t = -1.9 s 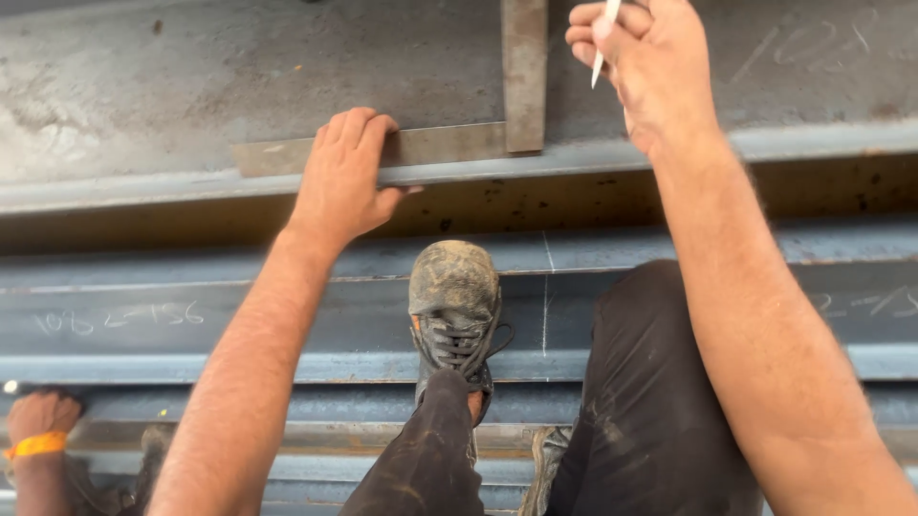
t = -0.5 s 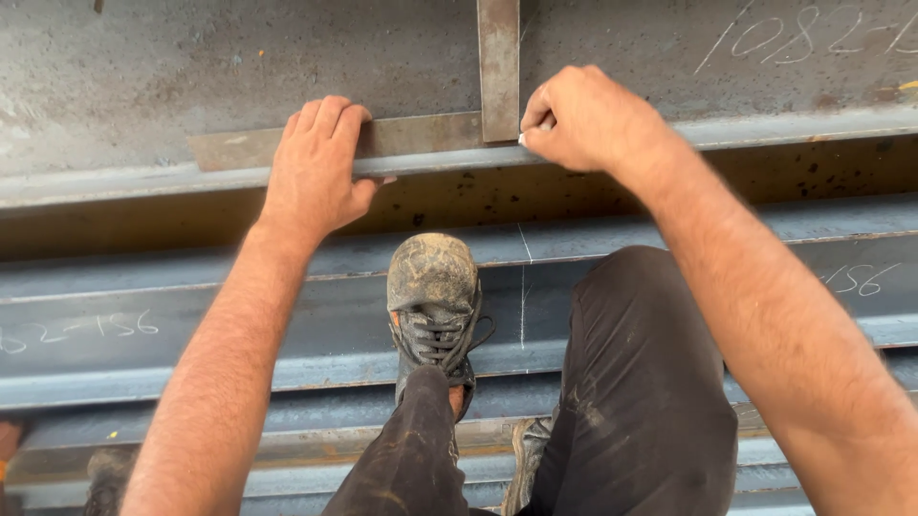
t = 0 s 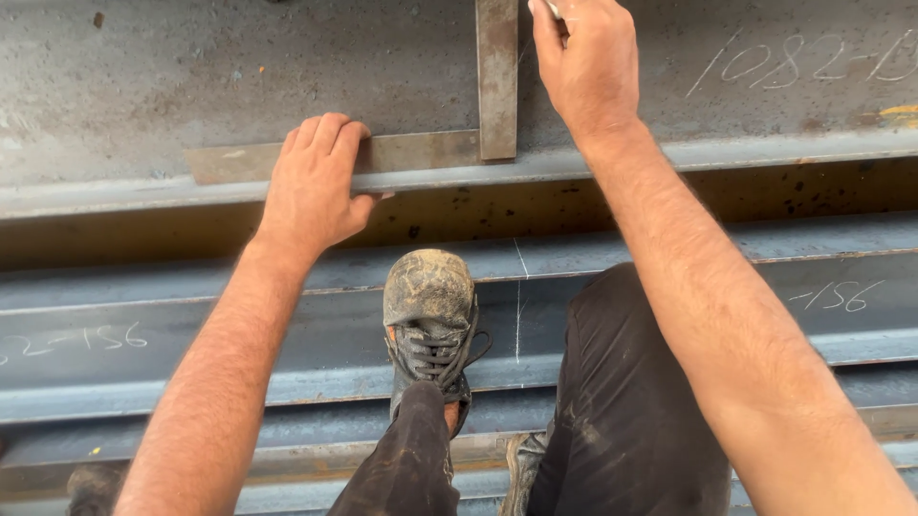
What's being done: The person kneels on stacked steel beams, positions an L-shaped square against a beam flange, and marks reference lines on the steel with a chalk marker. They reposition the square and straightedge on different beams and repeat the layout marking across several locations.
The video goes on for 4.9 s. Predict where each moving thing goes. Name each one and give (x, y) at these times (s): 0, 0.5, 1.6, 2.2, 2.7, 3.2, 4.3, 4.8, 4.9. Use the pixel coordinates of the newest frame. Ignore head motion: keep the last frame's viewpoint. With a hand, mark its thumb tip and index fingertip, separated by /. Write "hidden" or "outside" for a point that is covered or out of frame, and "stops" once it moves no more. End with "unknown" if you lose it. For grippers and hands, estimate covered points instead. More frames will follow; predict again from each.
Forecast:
large steel L-shaped square: (493, 130) (482, 121) (489, 123) (566, 58) (496, 15) (476, 28) (483, 60) (481, 66) (482, 72)
small dark try square: hidden hidden (675, 426) (675, 426) (675, 426) (658, 308) outside outside outside
white chalk marker: (548, 7) (525, 143) (616, 161) hidden hidden hidden hidden hidden hidden
left hand: (366, 195)/(359, 131) (364, 191)/(349, 130) (402, 164)/(299, 98) (489, 114)/(468, 0) (402, 74)/(409, 41) (391, 114)/(395, 32) (398, 129)/(412, 69) (395, 142)/(419, 69) (398, 146)/(427, 69)
right hand: (535, 4)/(541, 12) (518, 146)/(523, 134) (534, 204)/(526, 112) (554, 77)/(558, 67) (487, 44)/(483, 69) (591, 248)/(644, 222) (632, 66)/(611, 46) outside outside

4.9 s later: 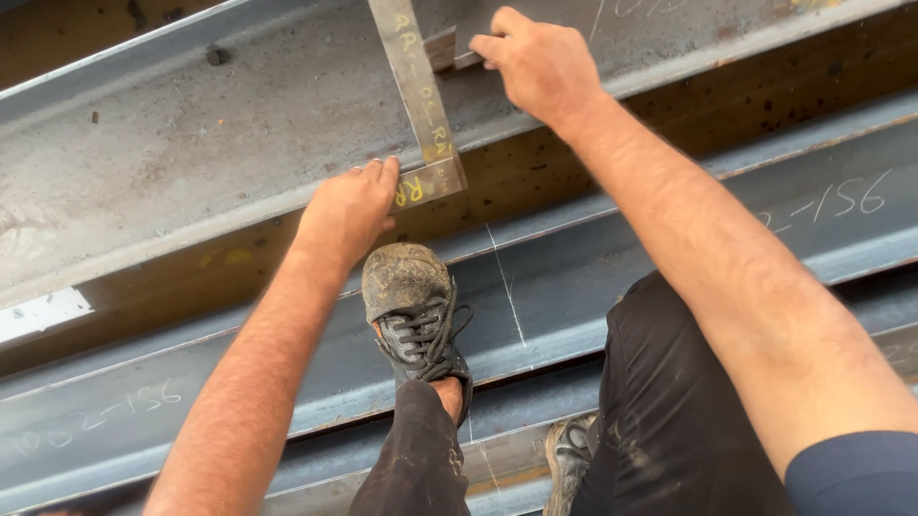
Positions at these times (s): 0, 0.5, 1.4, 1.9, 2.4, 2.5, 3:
large steel L-shaped square: (436, 148) (441, 151) (438, 151) (433, 149) (410, 147) (404, 148) (397, 146)
small dark try square: (452, 53) (450, 59) (447, 61) (443, 49) (438, 36) stops
white chalk marker: hidden hidden hidden hidden (493, 42) (451, 112) (426, 140)
left hand: (386, 227)/(390, 161) (390, 227)/(395, 158) (389, 228)/(393, 156) (387, 225)/(387, 157) (370, 224)/(363, 162) (367, 224)/(357, 168) (363, 220)/(348, 169)

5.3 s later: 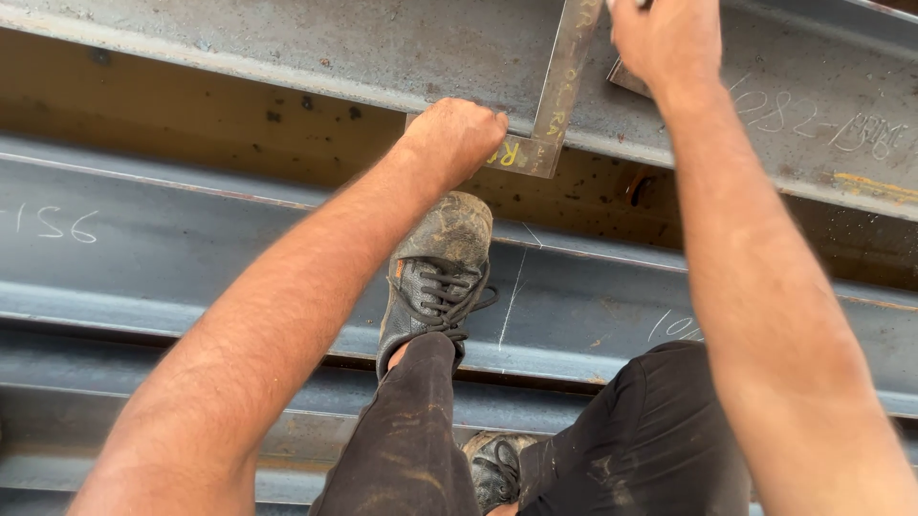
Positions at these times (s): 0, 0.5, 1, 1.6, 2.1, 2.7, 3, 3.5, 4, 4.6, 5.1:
large steel L-shaped square: (548, 129) (548, 130) (545, 131) (325, 12) (343, 2) (403, 14) stops
small dark try square: (627, 76) (627, 76) (627, 76) (627, 76) (692, 126) (559, 166) (545, 164) (539, 163) (538, 164) (544, 155) (542, 148)
white chalk marker: (620, 4) (618, 8) (615, 13) (683, 144) (737, 159) (629, 286) (617, 276) (605, 272) (584, 251) (534, 182) (553, 175)
left hand: (469, 148)/(485, 135) (470, 145)/(490, 128) (463, 145)/(482, 130) (244, 41)/outside (309, 15)/outside (547, 169)/(549, 153) (530, 168)/(541, 150) (519, 162)/(527, 151) (519, 164)/(525, 154) (519, 152)/(525, 148) (518, 135)/(526, 137)
right hand: outside/(648, 12) (632, 5)/(649, 14) (637, 1)/(638, 32) (670, 66)/(686, 73) (676, 129)/(688, 117) (639, 271)/(648, 232) (638, 254)/(621, 236) (634, 248)/(614, 247) (610, 237)/(602, 247) (536, 185)/(522, 185) (552, 183)/(538, 172)

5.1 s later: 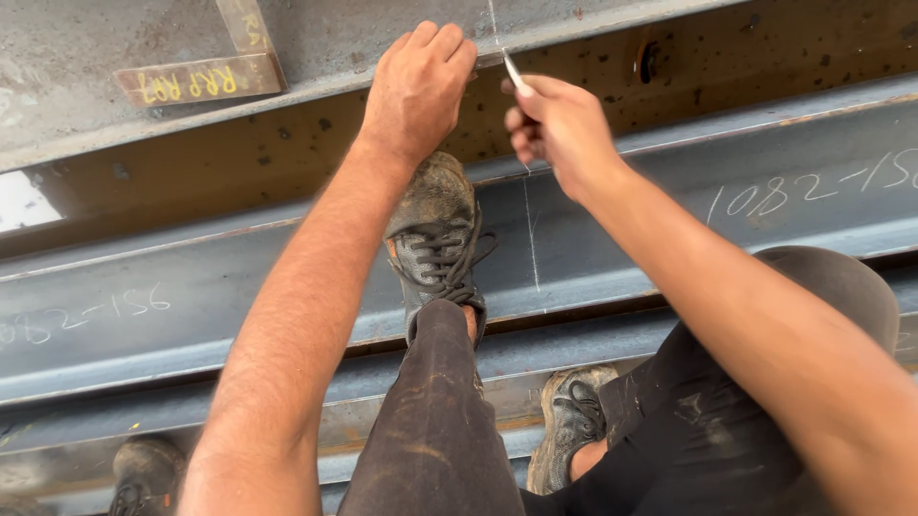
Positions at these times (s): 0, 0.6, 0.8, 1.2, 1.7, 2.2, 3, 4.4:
small dark try square: (485, 62) (484, 63) (483, 61) (488, 85) outside outside outside outside
white chalk marker: (518, 79) (505, 76) (498, 79) (696, 6) (655, 19) (652, 51) outside outside
left hand: (457, 66)/(462, 64) (449, 71)/(458, 66) (450, 71)/(458, 67) (460, 87)/(460, 67) outside outside outside outside
right hand: (521, 87)/(503, 86) (501, 76)/(492, 88) (502, 85)/(491, 95) (696, 31)/(673, 15) (651, 31)/(662, 20) (645, 60)/(657, 51) outside outside

